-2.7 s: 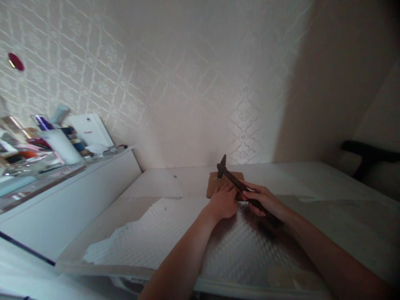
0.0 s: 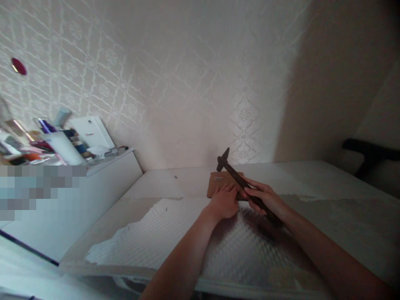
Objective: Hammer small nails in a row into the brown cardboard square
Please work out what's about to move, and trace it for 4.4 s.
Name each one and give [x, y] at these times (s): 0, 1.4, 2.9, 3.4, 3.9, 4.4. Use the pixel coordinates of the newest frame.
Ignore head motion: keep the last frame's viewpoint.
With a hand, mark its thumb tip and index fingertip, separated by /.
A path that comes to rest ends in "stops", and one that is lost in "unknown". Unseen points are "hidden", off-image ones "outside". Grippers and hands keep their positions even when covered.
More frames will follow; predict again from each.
dark hammer: [245, 185] [247, 186] [277, 193] stops
brown cardboard square: [226, 184] [226, 184] [227, 191] [229, 193] stops
left hand: [235, 200]/[239, 190] [235, 201]/[239, 189] [237, 194]/[240, 192] [195, 173]/[198, 172] unknown
right hand: [243, 190]/[236, 177] [244, 190]/[238, 176] [241, 195]/[234, 188] [241, 193]/[236, 187] stops

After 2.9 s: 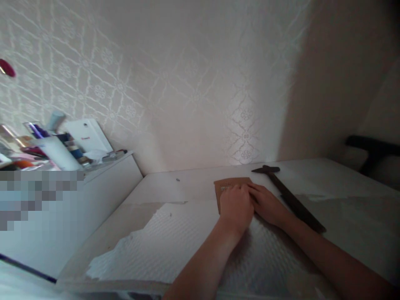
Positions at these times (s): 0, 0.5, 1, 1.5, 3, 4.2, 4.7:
left hand: [246, 195]/[248, 193] [199, 175]/[202, 173] unknown

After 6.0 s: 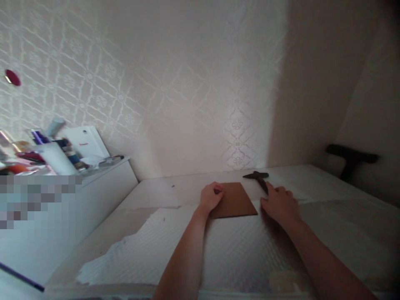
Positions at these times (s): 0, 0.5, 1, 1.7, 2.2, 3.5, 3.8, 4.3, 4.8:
dark hammer: [273, 197] [269, 187] [252, 199] [252, 195] [252, 196] [252, 200] [252, 198] [254, 198] [255, 197]
right hand: [264, 195]/[267, 183] [262, 187]/[261, 175] [251, 204]/[239, 186] [252, 203]/[242, 186] stops

